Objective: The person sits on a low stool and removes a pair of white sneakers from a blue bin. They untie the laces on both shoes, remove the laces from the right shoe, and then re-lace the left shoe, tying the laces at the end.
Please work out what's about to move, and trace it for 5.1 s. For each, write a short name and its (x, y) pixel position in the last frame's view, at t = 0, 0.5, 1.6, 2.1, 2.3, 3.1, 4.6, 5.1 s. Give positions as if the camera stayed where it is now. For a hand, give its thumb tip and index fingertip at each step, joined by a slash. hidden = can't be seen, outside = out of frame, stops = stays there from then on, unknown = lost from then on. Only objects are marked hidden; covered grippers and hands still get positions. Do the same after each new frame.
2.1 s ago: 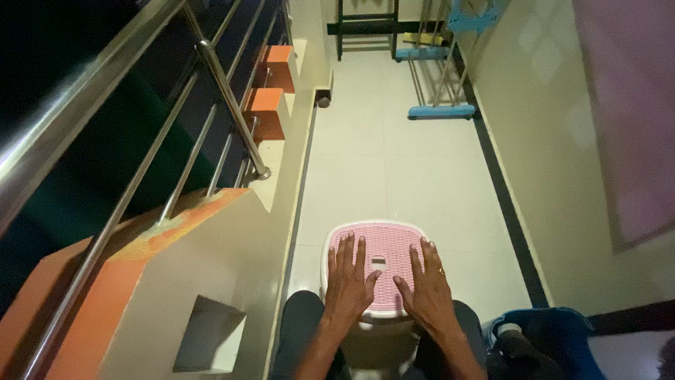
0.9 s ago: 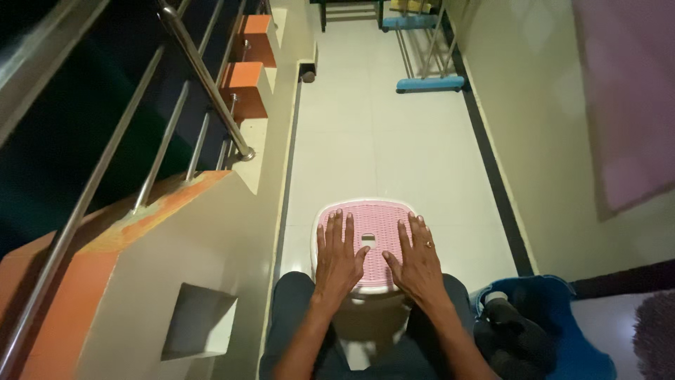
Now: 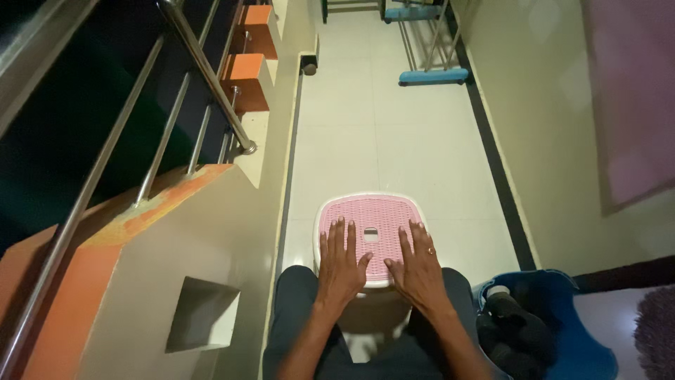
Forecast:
pair of dark grey sandals: (515, 329) (515, 329) (515, 329) (515, 329) (515, 329) (515, 329) (515, 329) (536, 324)
left hand: (371, 253)/(350, 222) (364, 250)/(343, 220) (368, 242)/(355, 214) (345, 221)/(349, 215) (314, 216)/(347, 205) (401, 234)/(383, 207) (378, 251)/(365, 222) (390, 261)/(378, 236)
right hand: (387, 259)/(404, 228) (398, 251)/(413, 223) (409, 242)/(426, 218) (458, 228)/(426, 213) (468, 229)/(429, 210) (397, 233)/(381, 208) (554, 293)/(581, 296) (517, 323)/(537, 335)

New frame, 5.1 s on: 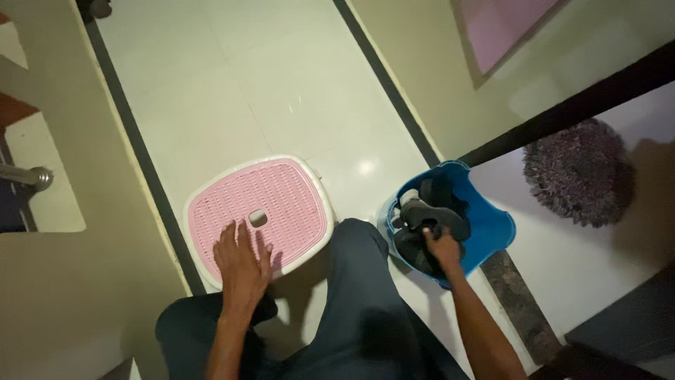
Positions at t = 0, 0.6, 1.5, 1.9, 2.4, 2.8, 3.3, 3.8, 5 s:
pair of dark grey sandals: (435, 228) (428, 224) (426, 226) (458, 234) (536, 310) (486, 317) (469, 302) stops
pair of black shoes: (430, 222) (430, 222) (430, 222) (430, 222) (430, 222) (430, 222) (443, 233) (442, 221) (477, 221)
left hand: (268, 245)/(242, 222) (268, 255)/(247, 231) (272, 272)/(252, 248) (269, 277)/(248, 255) (289, 262)/(272, 237) (282, 271)/(264, 246) (293, 265)/(277, 241) (287, 269)/(270, 246) (298, 266)/(284, 243)
right hand: (423, 226)/(442, 225) (400, 236)/(411, 229) (391, 228)/(405, 220) (480, 234)/(474, 235) (521, 288)/(526, 297) (481, 303)/(488, 305) (395, 243)/(419, 235) (390, 236)/(415, 227) (484, 219)/(475, 221)

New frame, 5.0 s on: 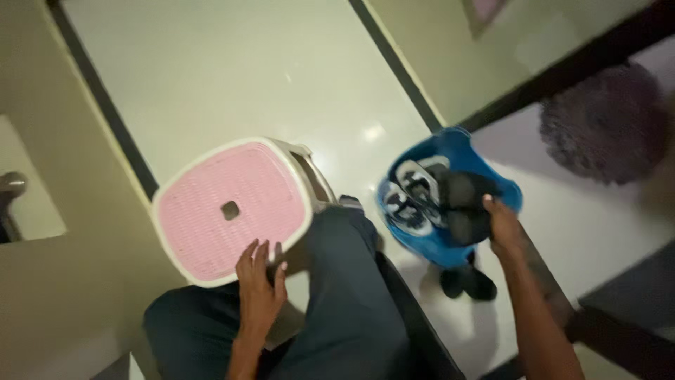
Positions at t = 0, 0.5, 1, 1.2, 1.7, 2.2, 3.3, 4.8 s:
pair of black shoes: (465, 207) (524, 332) (505, 358) (437, 285) stops
white sneaker with navy laces: (405, 209) (405, 209) (405, 209) (405, 209) (399, 204) (395, 207) (183, 231) (177, 260)
white sneaker with navy laces: (423, 190) (423, 190) (423, 190) (423, 190) (431, 194) (424, 192) (230, 214) (232, 246)
left hand: (282, 265)/(266, 244) (298, 270)/(281, 246) (291, 274)/(274, 251) (293, 271)/(276, 248) (282, 275)/(265, 254) (279, 276)/(261, 254) (219, 283)/(195, 260) (253, 309)/(244, 292)
right hand: (486, 195)/(478, 198) (530, 313)/(533, 320) (507, 336)/(511, 351) (475, 285)/(477, 287) (391, 192)/(421, 185) (404, 186)/(404, 189) (244, 268)/(219, 252) (272, 257)/(278, 234)

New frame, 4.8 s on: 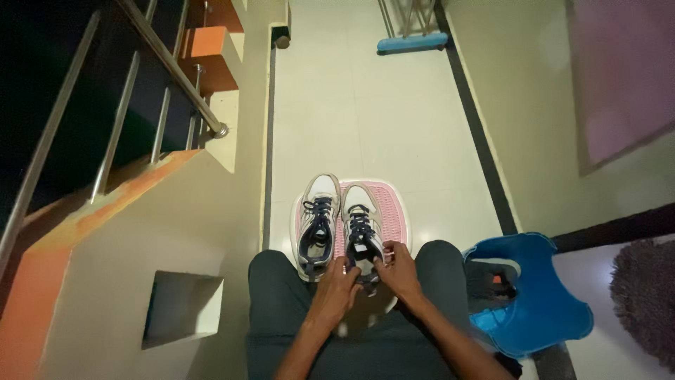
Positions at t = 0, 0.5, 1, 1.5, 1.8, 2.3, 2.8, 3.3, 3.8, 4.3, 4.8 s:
white sneaker with navy laces: (362, 232) (362, 241) (362, 234) (362, 230) (364, 236) (364, 237) (369, 238) (378, 244) stops
left hand: (358, 287)/(359, 269) (357, 293)/(359, 262) (352, 256)/(358, 263) (345, 253)/(358, 250) (356, 262)/(364, 265) (357, 262)/(360, 273) (361, 256)/(369, 260) (369, 270)/(360, 261) (368, 262)/(367, 254) stops
right hand: (376, 259)/(387, 244) (369, 273)/(383, 253) (365, 277)/(381, 264) (366, 276)/(378, 267) (372, 282)/(384, 273) (374, 273)/(372, 263) (375, 268)/(373, 259) (381, 261)/(382, 256) (377, 265)/(377, 259) (372, 270)/(377, 263) (375, 262)/(377, 256)

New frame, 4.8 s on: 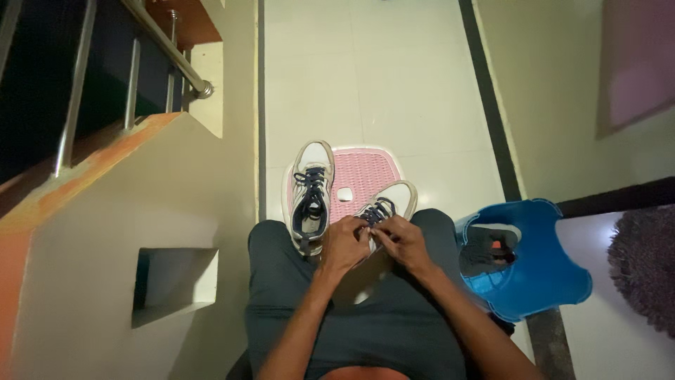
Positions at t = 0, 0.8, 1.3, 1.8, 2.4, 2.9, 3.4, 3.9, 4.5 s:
right hand: (373, 234)/(376, 227) (378, 229)/(378, 225) (380, 229)/(381, 231) (390, 224)/(388, 217) (384, 228)/(384, 226) (375, 235)/(377, 228) (385, 232)/(388, 230) (417, 211)/(415, 215) (388, 227)/(397, 211)

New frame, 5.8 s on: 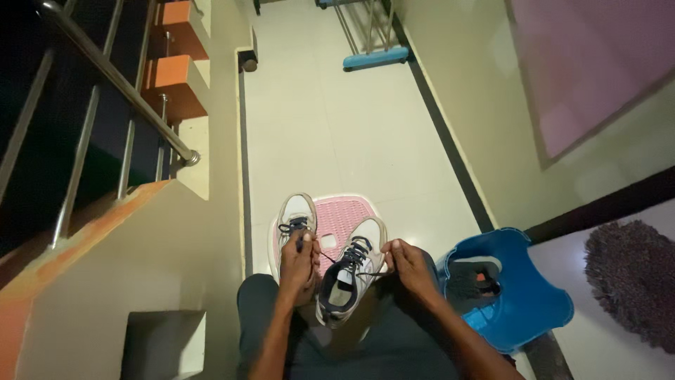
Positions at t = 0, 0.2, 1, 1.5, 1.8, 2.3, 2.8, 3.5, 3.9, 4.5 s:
white sneaker with navy laces: (352, 268) (352, 267) (347, 268) (345, 266) (349, 264) (350, 261) (349, 259) (352, 237) (353, 233) (352, 239)
left hand: (310, 234)/(316, 240) (297, 231)/(303, 231) (270, 238)/(264, 228) (292, 255)/(291, 243) (352, 284)/(345, 292) (324, 270)/(329, 266) (325, 251)/(347, 251) (303, 251)/(332, 231) (298, 254)/(332, 229) (310, 262)/(337, 242)
right hand: (393, 243)/(383, 254) (397, 247)/(390, 260) (361, 282)/(360, 281) (368, 277)/(369, 280) (367, 274)/(369, 276) (364, 271)/(366, 271) (365, 281)/(366, 283) (380, 261)/(380, 243) (371, 259)/(373, 250) (356, 276)/(356, 263)

